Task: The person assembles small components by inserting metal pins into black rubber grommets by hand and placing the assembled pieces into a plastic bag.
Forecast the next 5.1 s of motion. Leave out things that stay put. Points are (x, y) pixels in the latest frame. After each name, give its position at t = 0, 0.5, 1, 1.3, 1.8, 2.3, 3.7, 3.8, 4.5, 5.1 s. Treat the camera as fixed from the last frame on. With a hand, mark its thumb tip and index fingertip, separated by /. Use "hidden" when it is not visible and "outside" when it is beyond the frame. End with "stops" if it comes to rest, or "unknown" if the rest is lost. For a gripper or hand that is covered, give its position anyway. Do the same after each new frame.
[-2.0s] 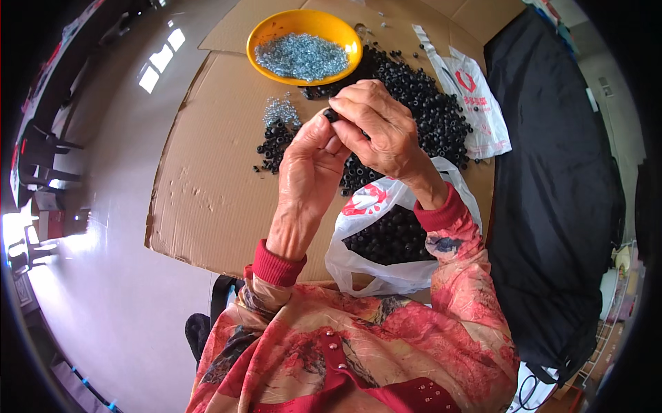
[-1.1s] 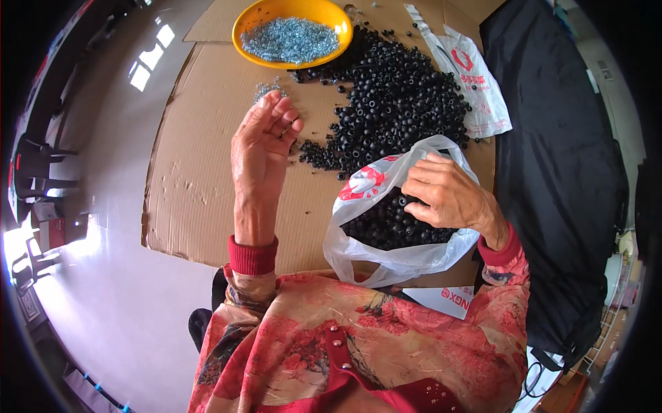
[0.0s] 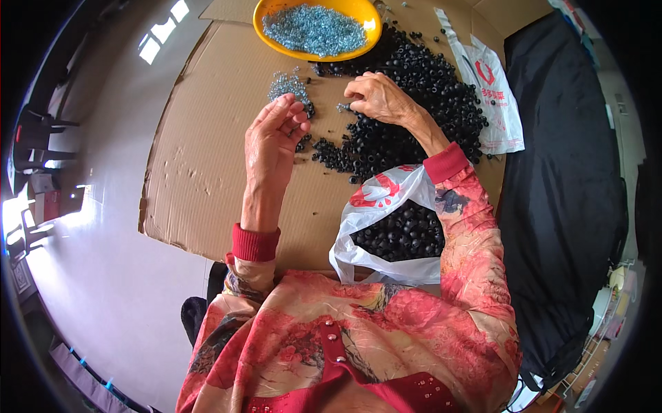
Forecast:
black rubber grommet: hidden (351, 100) (335, 109) (336, 111) (337, 108) (284, 97) (331, 110) (324, 108) (277, 97) (275, 96)
left hand: (282, 100)/(293, 99) (326, 112)/(331, 107) (325, 111)/(340, 100) (317, 111)/(337, 108) (322, 112)/(342, 109) (272, 100)/(288, 96) (323, 115)/(336, 104) (316, 113)/(327, 104) (266, 105)/(281, 96) (261, 102)/(276, 98)
right hand: (355, 102)/(353, 95) (356, 103)/(350, 93) (346, 124)/(340, 102) (343, 121)/(339, 100) (344, 122)/(342, 102) (356, 91)/(351, 83) (337, 106)/(336, 93) (336, 105)/(333, 96) (357, 105)/(358, 107) (360, 116)/(360, 116)

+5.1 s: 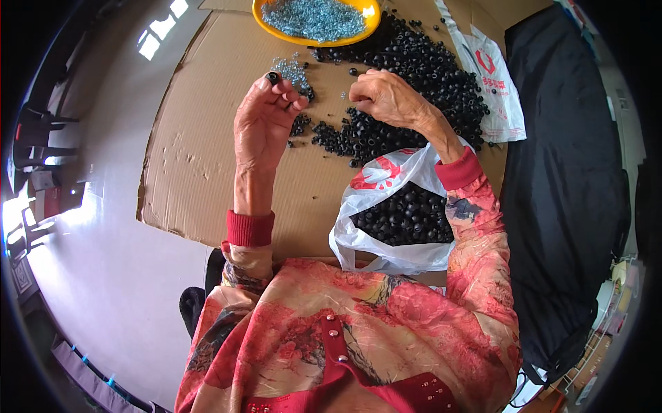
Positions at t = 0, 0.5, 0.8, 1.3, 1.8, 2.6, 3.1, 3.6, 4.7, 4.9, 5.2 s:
black rubber grommet: (273, 77) (286, 80) (277, 88) (328, 83) (322, 87) (329, 84) (337, 86) (336, 82) (347, 91) (353, 92) (397, 129)
small black insert plug: hidden hidden hidden (355, 72) (341, 78) (339, 80) (346, 83) (343, 77) hidden hidden hidden
left hand: (259, 84)/(274, 79) (275, 85)/(290, 79) (267, 94)/(280, 87) (315, 85)/(335, 76) (309, 91)/(333, 79) (316, 87)/(336, 76) (324, 90)/(339, 82) (318, 90)/(334, 79) (330, 93)/(351, 76) (338, 92)/(358, 78) (321, 84)/(334, 76)
right hand: (359, 100)/(359, 100) (347, 107)/(349, 111) (332, 111)/(332, 109) (364, 77)/(363, 64) (349, 85)/(341, 66) (349, 84)/(343, 70) (357, 82)/(351, 69) (349, 82)/(349, 67) (354, 99)/(355, 78) (361, 96)/(362, 81) (407, 132)/(409, 122)

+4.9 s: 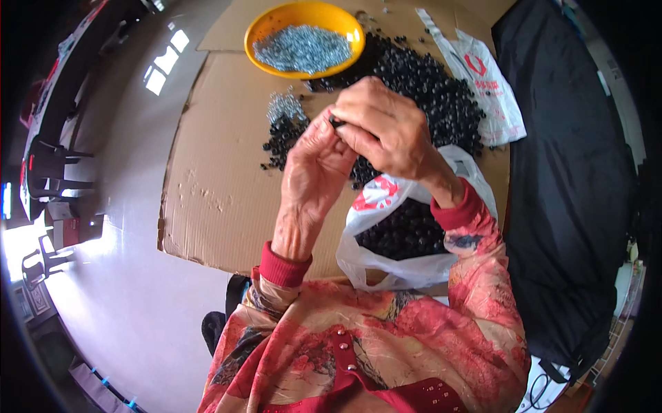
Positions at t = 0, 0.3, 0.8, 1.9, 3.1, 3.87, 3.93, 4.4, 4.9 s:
black rubber grommet: (336, 121) (383, 149) hidden hidden hidden hidden hidden hidden hidden
black rubber grommet: hidden hidden hidden (339, 94) (349, 99) (307, 113) (307, 114) (281, 116) (285, 121)
left hand: (322, 123)/(341, 105) (309, 117)/(321, 107) (282, 128)/(291, 121) (326, 116)/(337, 114) (335, 127)/(336, 126) (293, 116)/(309, 112) (295, 117)/(311, 113) (268, 119)/(280, 118) (271, 124)/(290, 122)
right hand: (344, 123)/(341, 110) (393, 150)/(394, 140) (407, 173)/(412, 163) (351, 87)/(334, 83) (356, 97)/(341, 99) (309, 117)/(304, 105) (308, 118)/(303, 105) (345, 102)/(342, 101) (347, 117)/(346, 119)

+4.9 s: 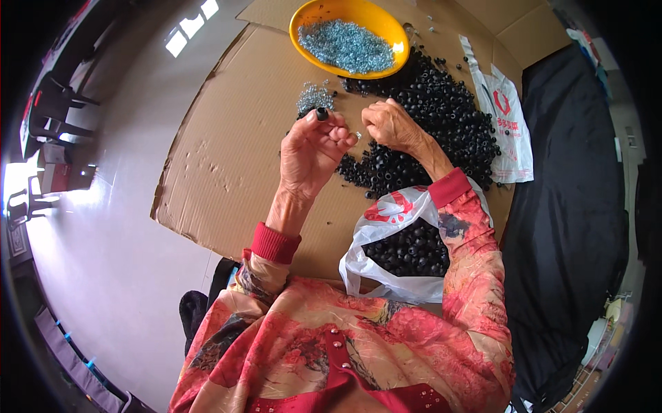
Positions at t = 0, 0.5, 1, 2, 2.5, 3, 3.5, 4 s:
black rubber grommet: (322, 114) (312, 109) (331, 111) (357, 109) (348, 106) (310, 104) (307, 111) (355, 119)
left hand: (306, 113)/(326, 116) (301, 113)/(314, 113) (315, 111)/(336, 115) (340, 108)/(356, 110) (334, 102)/(352, 101) (294, 105)/(310, 105) (292, 115)/(308, 112) (340, 122)/(361, 114)
right hand: (373, 124)/(372, 126) (360, 132)/(357, 129) (368, 100)/(365, 96) (365, 107)/(357, 98) (356, 110)/(355, 98) (365, 134)/(366, 130) (358, 166)/(364, 162) (377, 116)/(381, 100)

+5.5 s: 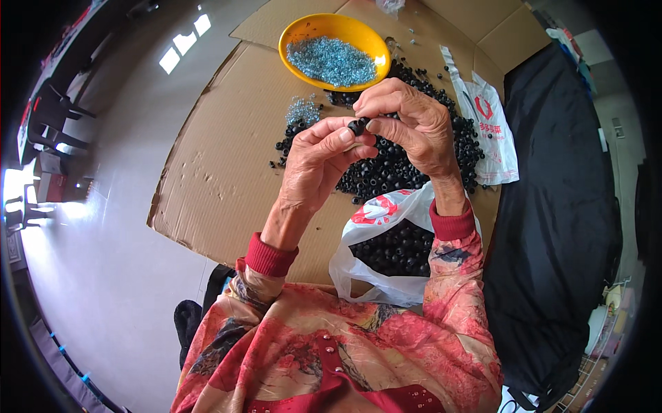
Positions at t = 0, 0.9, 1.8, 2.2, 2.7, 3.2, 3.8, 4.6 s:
white plastic bag of black grommets: (390, 246) (390, 246) (390, 246) (390, 246) (390, 246) (390, 246) (390, 246) (412, 246)
black rubber grommet: (356, 127) (366, 130) (364, 123) (359, 116) (361, 122) (385, 165) hidden hidden
left hand: (343, 132)/(357, 123) (347, 129)/(364, 125) (346, 122)/(362, 120) (341, 116)/(355, 115) (341, 127)/(353, 120) (334, 119)/(350, 118) (322, 145)/(329, 144) (382, 259)/(373, 216)
right hand: (371, 123)/(363, 113) (377, 124)/(375, 117) (372, 118)/(367, 109) (366, 129)/(371, 105) (367, 132)/(370, 113) (395, 170)/(394, 157) (396, 229)/(398, 220) (427, 178)/(427, 171)

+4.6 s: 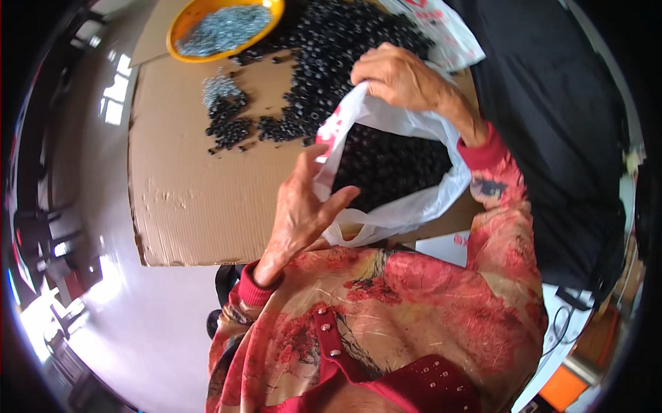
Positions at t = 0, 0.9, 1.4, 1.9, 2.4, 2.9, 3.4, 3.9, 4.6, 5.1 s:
white plastic bag of black grommets: (389, 165) (401, 156) (409, 157) (420, 150) (403, 166) stops
black rubber grommet: (276, 60) (276, 60) (276, 60) (276, 60) (276, 60) (261, 66) (241, 81) (238, 86) (228, 124) (224, 124)
left hand: (354, 194)/(325, 152) (381, 196)/(377, 180) (396, 223)/(394, 215) (401, 247)/(394, 233) (282, 163)/(292, 163) (252, 90)/(259, 86) (230, 87)/(247, 75) (230, 90)/(250, 74) (222, 128)/(232, 125) (217, 129)/(226, 124)
right hand: (366, 86)/(363, 79) (474, 120)/(471, 107) (431, 107)/(431, 65) (432, 78)/(422, 63) (297, 54)/(290, 52) (268, 66)/(263, 60) (255, 84)/(238, 72) (246, 84)/(232, 75) (252, 84)/(245, 91) (286, 50)/(284, 51)

